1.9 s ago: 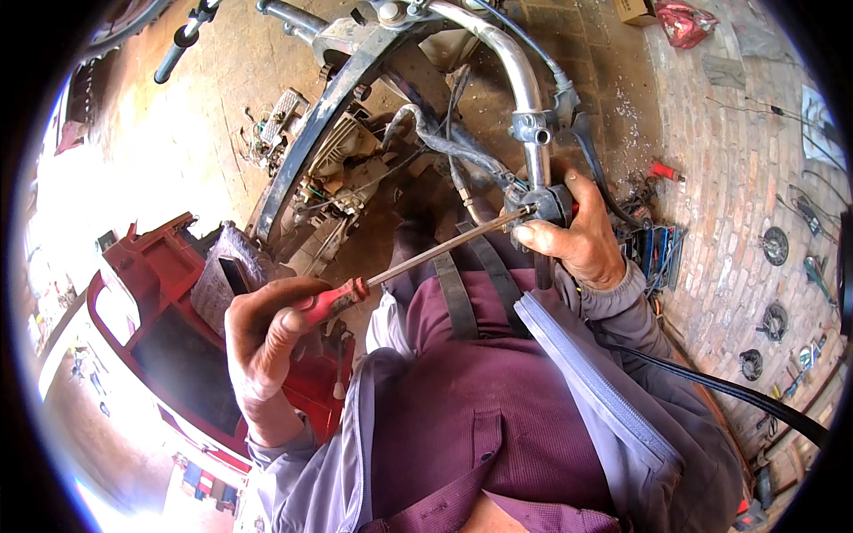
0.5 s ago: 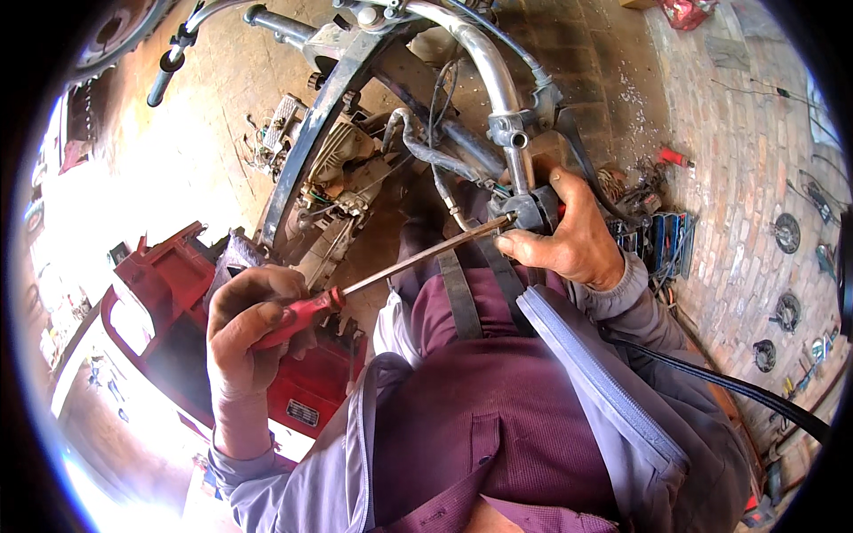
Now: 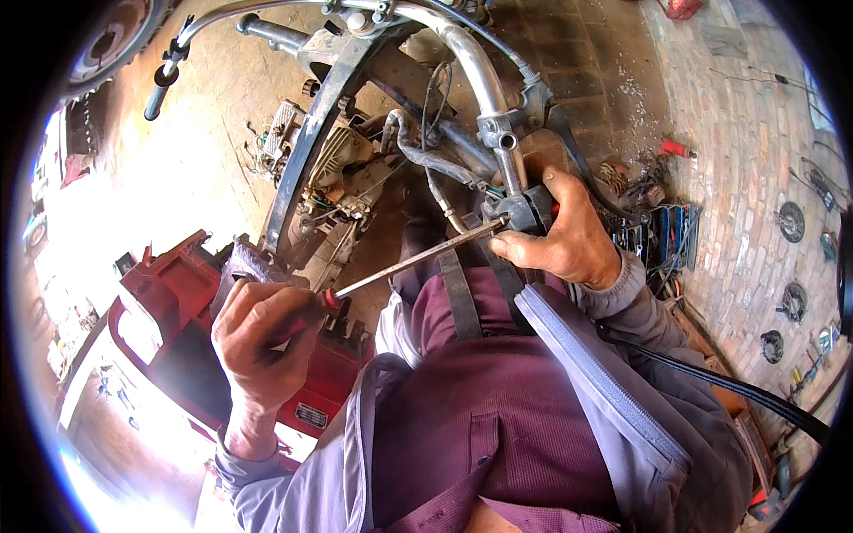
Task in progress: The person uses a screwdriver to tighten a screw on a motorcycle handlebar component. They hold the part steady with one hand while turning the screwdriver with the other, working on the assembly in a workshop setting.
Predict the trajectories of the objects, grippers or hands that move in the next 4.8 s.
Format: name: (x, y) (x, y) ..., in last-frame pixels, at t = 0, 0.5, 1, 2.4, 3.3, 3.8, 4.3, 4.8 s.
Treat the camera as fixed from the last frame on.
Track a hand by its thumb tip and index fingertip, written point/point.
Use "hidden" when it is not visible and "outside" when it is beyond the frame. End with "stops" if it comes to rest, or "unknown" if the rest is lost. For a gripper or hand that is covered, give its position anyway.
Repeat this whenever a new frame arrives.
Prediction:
left hand: (307, 317)/(303, 292) (291, 336)/(328, 318) (332, 347)/(320, 301) (286, 315)/(309, 298) (290, 310)/(274, 274) (295, 315)/(273, 281) (307, 312)/(285, 288) (321, 318)/(299, 287)

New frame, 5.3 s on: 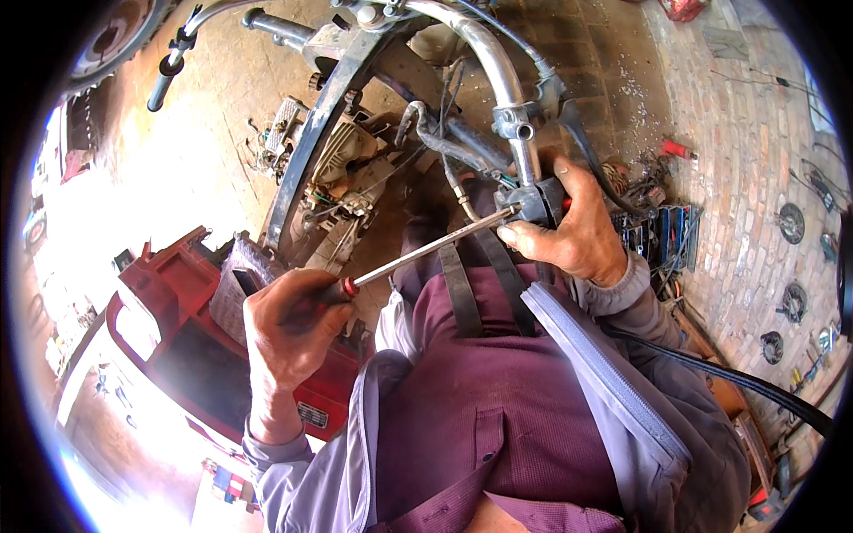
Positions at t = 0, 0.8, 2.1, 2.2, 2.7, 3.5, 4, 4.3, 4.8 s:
red-handled screwdriver: (391, 266) (478, 183) (529, 132) (518, 129) (533, 150) (508, 133) (500, 123) (493, 122) (492, 128)
left hand: (348, 311)/(333, 282) (445, 262)/(404, 242) (539, 252)/(508, 179) (542, 253)/(503, 180) (538, 253)/(499, 194) (548, 244)/(501, 184) (540, 240)/(490, 179) (536, 236)/(489, 178) (528, 238)/(490, 182)
right hand: (510, 233)/(523, 178) (537, 235)/(532, 170) (551, 234)/(546, 166) (550, 232)/(546, 161) (550, 241)/(550, 163) (550, 250)/(551, 168) (547, 237)/(557, 158) (540, 238)/(562, 163) (531, 232)/(559, 168)

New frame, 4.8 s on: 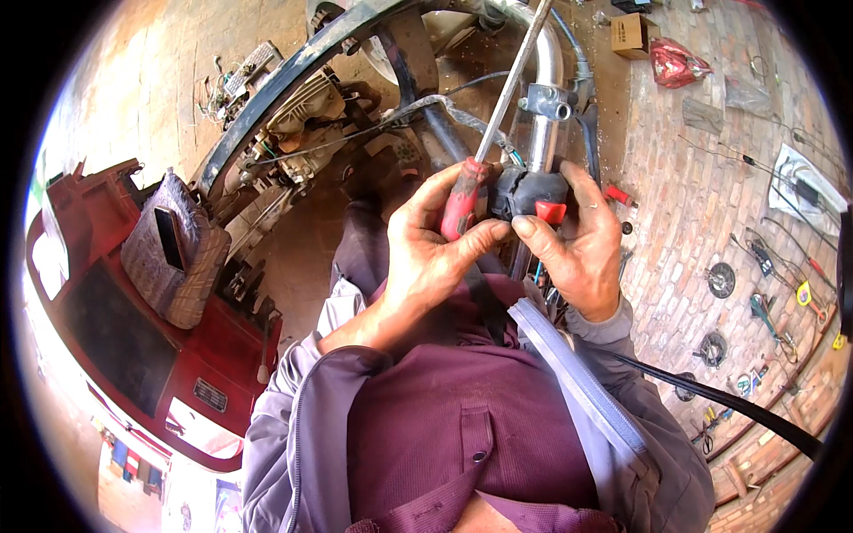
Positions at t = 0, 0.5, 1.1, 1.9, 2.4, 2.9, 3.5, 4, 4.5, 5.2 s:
red-handled screwdriver: (500, 112) (518, 120) (424, 127) (422, 293) (419, 275) (410, 273) (381, 262) (385, 265) (376, 264) (366, 262)
black handlebar switch housing with red button: (528, 196) (530, 208) (536, 209) (549, 207) (538, 210) (532, 210) (526, 213) (521, 212) stops
left hand: (505, 229)/(478, 164) (497, 236)/(485, 175) (438, 234)/(419, 176) (371, 339)/(364, 298) (353, 334)/(352, 287) (328, 335)/(335, 286) (265, 345)/(294, 266) (285, 317)/(314, 269) (283, 330)/(293, 268) (272, 300)/(287, 274)
right hand: (515, 222)/(549, 170) (487, 238)/(522, 173) (544, 220)/(529, 159) (598, 224)/(516, 164) (562, 230)/(522, 159) (544, 232)/(511, 160) (534, 231)/(513, 159) (523, 234)/(498, 167) (514, 235)/(498, 176) (503, 235)/(497, 181)

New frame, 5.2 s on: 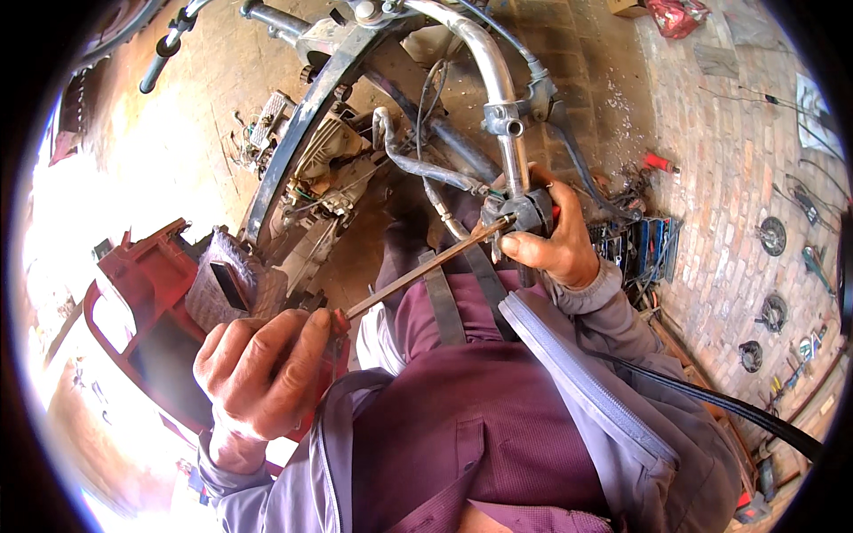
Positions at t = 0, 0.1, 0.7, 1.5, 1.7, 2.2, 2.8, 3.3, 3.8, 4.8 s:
red-handled screwdriver: (378, 296) (378, 293) (377, 286) (366, 293) (360, 296) (360, 283) (366, 275) (371, 283) (379, 282) (379, 285)
left hand: (310, 335)/(313, 317) (318, 332)/(313, 313) (317, 324)/(310, 317) (281, 351)/(283, 302) (261, 368)/(275, 309) (292, 333)/(269, 300) (302, 324)/(279, 291) (312, 324)/(295, 299) (321, 323)/(312, 298) (308, 306)/(303, 282)
right hand: (508, 246)/(499, 192) (508, 244)/(500, 190) (506, 245)/(500, 194) (508, 245)/(514, 181) (505, 246)/(518, 181) (505, 245)/(517, 180) (511, 242)/(512, 182) (513, 240)/(509, 185) (509, 242)/(513, 183) (504, 245)/(504, 201)

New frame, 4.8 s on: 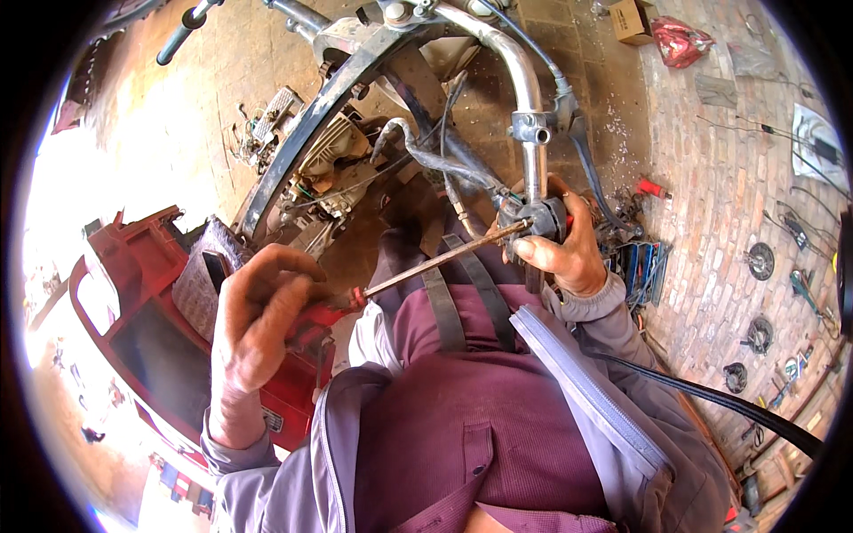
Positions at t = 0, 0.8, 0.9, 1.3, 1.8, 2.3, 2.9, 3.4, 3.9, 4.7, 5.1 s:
red-handled screwdriver: (392, 281) (378, 278) (379, 277) (375, 269) (375, 266) (377, 265) (376, 258) (379, 262) (383, 268) (392, 269) (396, 263)
black handlebar switch housing with red button: (536, 221) (534, 221) (535, 221) (535, 220) (537, 218) (538, 206) stops
left hand: (317, 297)/(312, 273) (296, 348)/(256, 289) (289, 344)/(252, 286) (276, 329)/(261, 271) (286, 319)/(261, 278) (283, 325)/(265, 291) (244, 294)/(266, 279) (307, 311)/(285, 291) (334, 328)/(303, 274) (329, 307)/(318, 287) (334, 317)/(329, 282)
right hand: (511, 254)/(514, 211) (519, 245)/(520, 196) (520, 245)/(520, 197) (516, 247)/(523, 191) (511, 250)/(522, 194) (522, 225)/(524, 174) (520, 228)/(529, 170) (521, 226)/(521, 173) (523, 222)/(520, 179) (524, 225)/(524, 177) (522, 227)/(524, 173)

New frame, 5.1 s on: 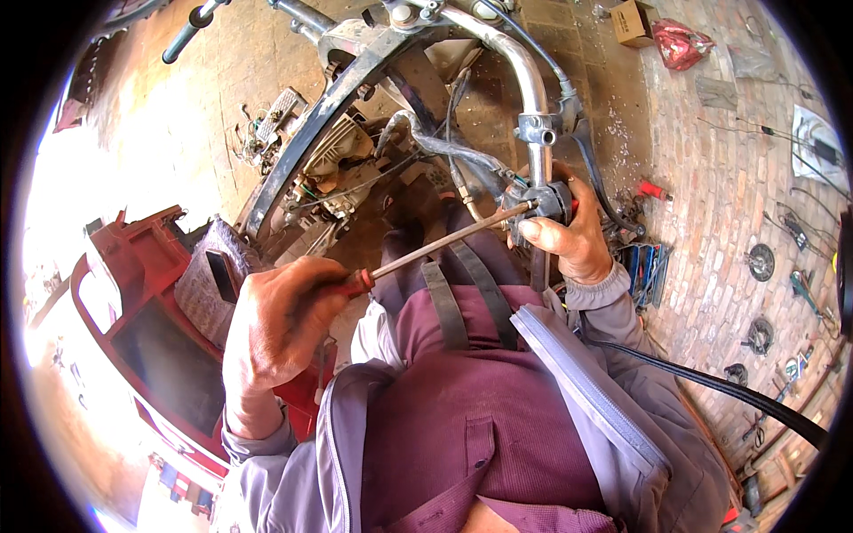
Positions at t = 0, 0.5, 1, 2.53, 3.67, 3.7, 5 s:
red-handled screwdriver: (403, 261) (402, 261) (410, 265) (426, 262) (557, 188) (555, 186) (555, 171)
left hand: (341, 315)/(336, 279) (354, 319)/(349, 267) (371, 299)/(371, 266) (391, 301)/(395, 269) (512, 205)/(513, 187) (512, 204)/(513, 187) (512, 204)/(503, 193)
right hand: (526, 226)/(527, 173) (524, 226)/(527, 175) (525, 227)/(527, 176) (535, 227)/(530, 181) (518, 230)/(517, 188) (518, 230)/(517, 186) (516, 235)/(517, 181)

